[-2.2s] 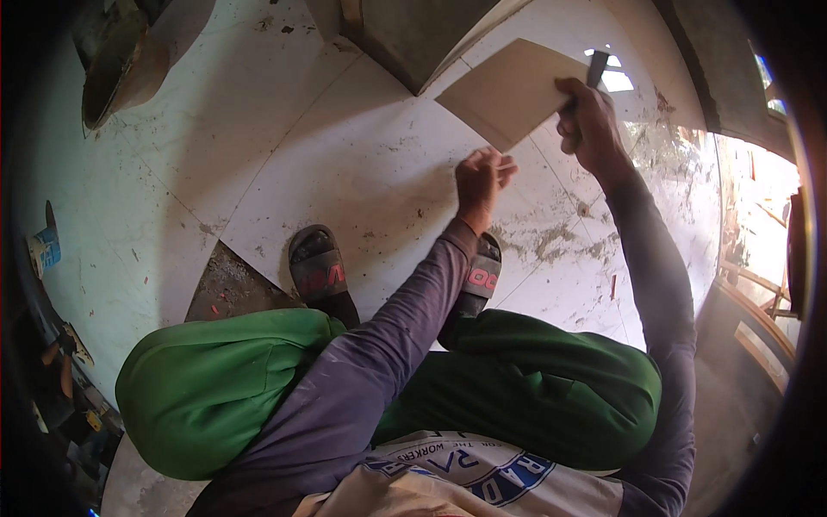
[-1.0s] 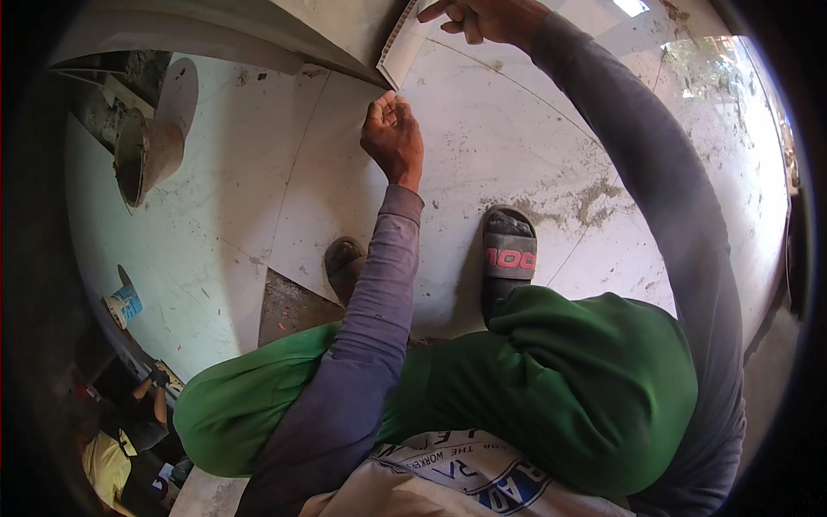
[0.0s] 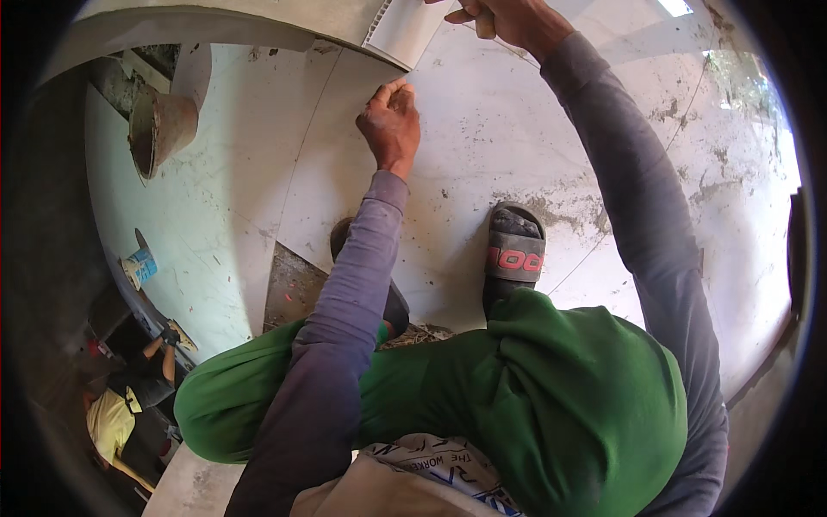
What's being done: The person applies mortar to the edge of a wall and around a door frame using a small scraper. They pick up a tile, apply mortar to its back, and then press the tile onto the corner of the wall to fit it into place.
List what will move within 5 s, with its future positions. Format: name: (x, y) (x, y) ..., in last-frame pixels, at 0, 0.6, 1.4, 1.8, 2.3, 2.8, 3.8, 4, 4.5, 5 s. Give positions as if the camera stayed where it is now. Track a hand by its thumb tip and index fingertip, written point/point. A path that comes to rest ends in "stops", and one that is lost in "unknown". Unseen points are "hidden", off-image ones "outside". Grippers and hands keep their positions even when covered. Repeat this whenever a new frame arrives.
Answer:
beige cut tile: (407, 30) (408, 31) (406, 26) (409, 28) (416, 12) (417, 46) hidden hidden hidden hidden
left hand: (411, 86)/(405, 83) (414, 70)/(404, 75) (412, 74)/(405, 76) (410, 77)/(411, 78) (434, 80)/(440, 78) (414, 70)/(432, 59) (415, 71)/(420, 61) (419, 76)/(428, 64) (425, 78)/(434, 69) (432, 76)/(438, 68)

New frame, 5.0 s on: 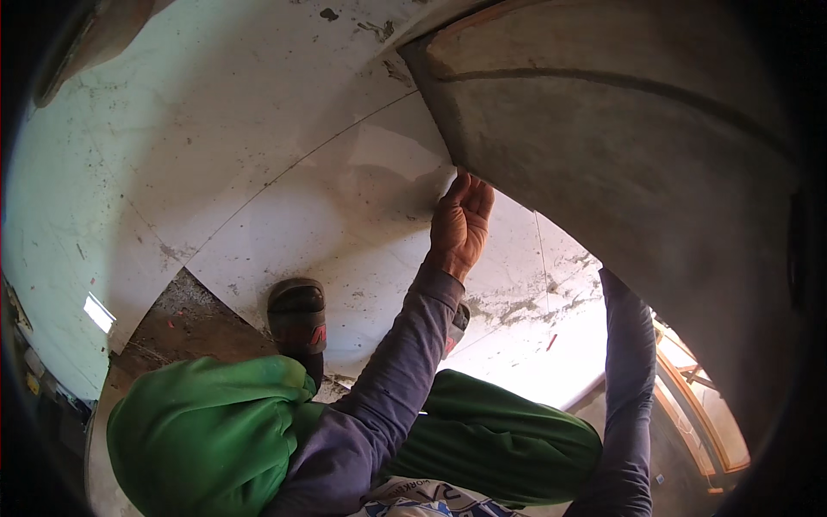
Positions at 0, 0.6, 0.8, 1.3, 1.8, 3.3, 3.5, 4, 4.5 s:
beige cut tile: hidden hidden (524, 153) (541, 153) (529, 153) (561, 137) (561, 137) hidden hidden
small metal scraper: hidden (574, 185) (607, 140) (608, 143) (607, 139) (612, 158) (556, 173) (433, 263) (407, 281)
left hand: (464, 174)/(466, 163) (462, 175)/(466, 164) (394, 133)/(385, 111) (383, 102)/(383, 64) (390, 91)/(388, 59) (458, 220)/(453, 206) (462, 259)/(457, 255) (94, 91)/(103, 101) (66, 95)/(71, 94)
right hand: (627, 194)/(613, 196) (604, 146)/(570, 136) (599, 142)/(567, 113) (604, 147)/(570, 113) (603, 144)/(571, 108) (606, 157)/(577, 134) (533, 178)/(524, 173) (451, 271)/(443, 260) (432, 299)/(416, 271)

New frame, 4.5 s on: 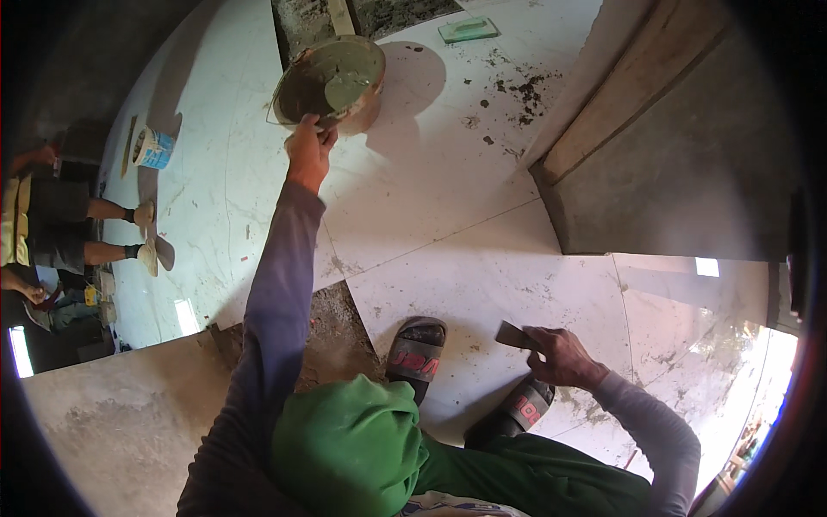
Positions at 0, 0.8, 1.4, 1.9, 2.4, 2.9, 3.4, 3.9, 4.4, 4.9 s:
small metal scraper: (519, 339) (465, 187) (457, 201) (457, 194) (476, 213) (472, 226) (471, 210) (517, 314) (559, 312) (544, 317)
orange mortar bucket: (331, 88) (337, 152) stops
green rubber float: (468, 30) (468, 30) hidden hidden (406, 69) (364, 208) (413, 275) (485, 281) (514, 337) (511, 344)
left hand: (314, 115)/(315, 118) (460, 46)/(457, 45) (470, 14)/(481, 28) outside (373, 75)/(391, 54) (333, 223)/(361, 196) (388, 267)/(417, 257) (466, 274)/(487, 273) (506, 321)/(512, 323) (507, 323)/(502, 321)
right hand: (536, 356)/(528, 332) (472, 209)/(473, 182) (471, 213)/(476, 194) (471, 209)/(474, 189) (486, 234)/(486, 205) (475, 242)/(468, 208) (491, 252)/(483, 225) (554, 345)/(540, 316) (557, 349)/(564, 320) (553, 354)/(556, 328)

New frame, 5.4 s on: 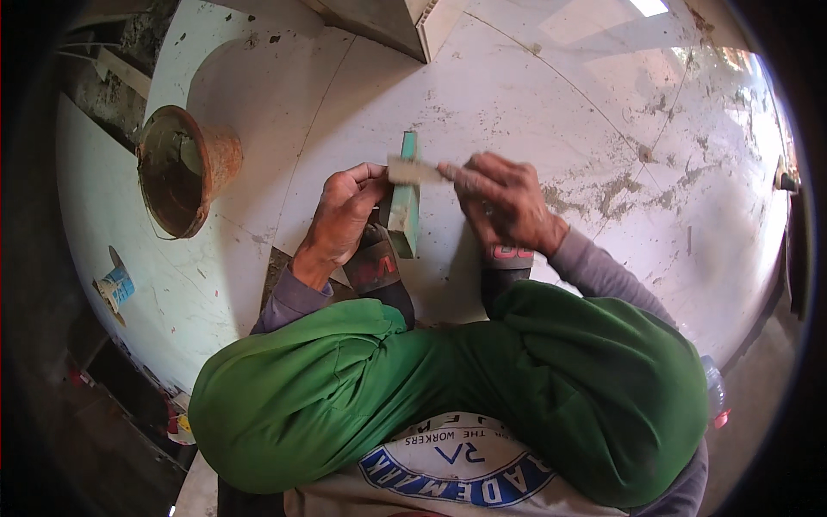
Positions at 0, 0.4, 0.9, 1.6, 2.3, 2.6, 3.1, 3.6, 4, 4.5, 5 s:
small metal scraper: (421, 173) (394, 203) (442, 129) (443, 134) (411, 160) (451, 130) (419, 154) (457, 130) (428, 147) (443, 139) (430, 151)
green rubber float: (404, 196) (394, 176) (389, 186) (391, 192) (402, 205) (402, 207) (400, 212) (405, 207) (405, 208) (379, 181) (347, 159)
left hand: (385, 178)/(398, 178) (366, 173)/(391, 167) (380, 175)/(389, 160) (383, 180)/(388, 165) (392, 187)/(399, 175) (395, 187)/(403, 178) (394, 190)/(401, 183) (398, 190)/(406, 178) (399, 194)/(404, 183) (333, 189)/(382, 168) (328, 172)/(348, 156)
right hand: (473, 198)/(445, 166) (453, 213)/(425, 183) (479, 165)/(460, 134) (486, 168)/(468, 138) (463, 186)/(438, 157) (483, 162)/(468, 139) (469, 187)/(449, 156) (482, 161)/(470, 139) (468, 174)/(455, 158) (474, 170)/(464, 149) (469, 179)/(452, 157)

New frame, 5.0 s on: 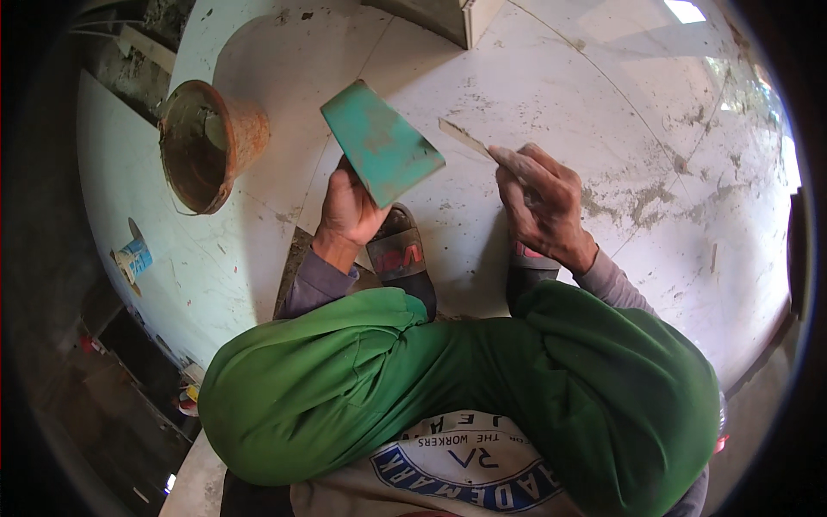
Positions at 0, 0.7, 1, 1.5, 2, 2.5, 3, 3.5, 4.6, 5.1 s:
small metal scraper: (472, 141) (462, 141) (448, 184) (424, 129) (401, 169) (291, 216) (329, 254) (339, 231) hidden (368, 226)
green rubber float: (382, 142) (420, 167) (425, 188) (409, 159) (339, 177) (370, 278) (422, 334) (418, 325) (347, 279) (291, 267)
left hand: (361, 154)/(383, 139) (375, 175)/(423, 154) (380, 180)/(425, 172) (346, 170)/(400, 150) (331, 206)/(326, 157) (351, 291)/(339, 251) (412, 333)/(421, 308) (409, 325)/(416, 300) (318, 311)/(347, 246) (276, 289)/(279, 262)
right hand: (509, 174)/(494, 150) (498, 165)/(496, 171) (492, 181)/(495, 214) (475, 164)/(467, 135) (452, 187)/(423, 169) (333, 212)/(309, 209) (342, 252)/(349, 242) (341, 225)/(355, 217) (416, 225)/(402, 211) (375, 224)/(390, 219)

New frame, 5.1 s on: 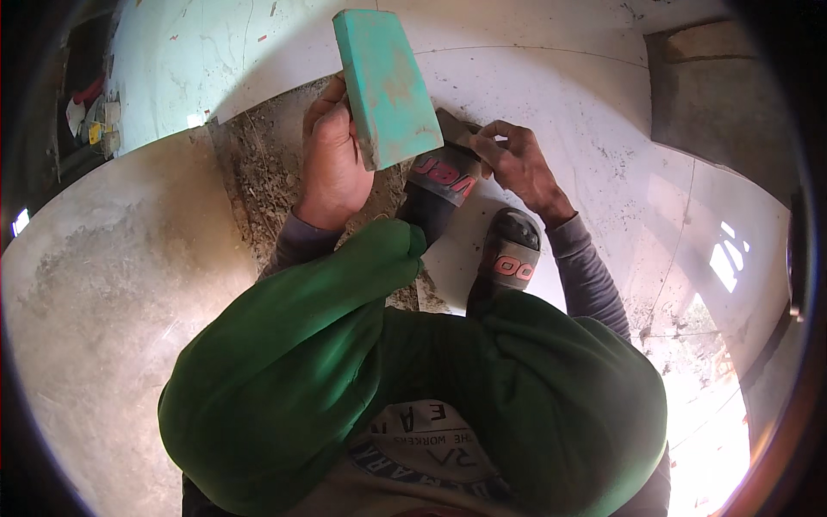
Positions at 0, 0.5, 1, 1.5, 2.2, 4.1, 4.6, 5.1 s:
small metal scraper: (461, 133) (458, 83) (496, 130) (442, 119) (483, 107) (569, 193) (623, 197) (608, 113)
green rubber float: (386, 89) (430, 94) (416, 67) (406, 83) (449, 85) (543, 108) (549, 93) (544, 73)
left hand: (346, 91)/(377, 73) (388, 102)/(408, 89) (392, 91)/(410, 60) (386, 96)/(396, 77) (418, 74)/(424, 75) (503, 90)/(499, 90) (540, 96)/(523, 84) outside
right hand: (476, 140)/(479, 149) (527, 109)/(509, 117) (540, 169)/(544, 154) (488, 159)/(483, 143) (524, 141)/(516, 133) (579, 228)/(577, 218) (620, 229)/(623, 222) (638, 164)/(636, 141)

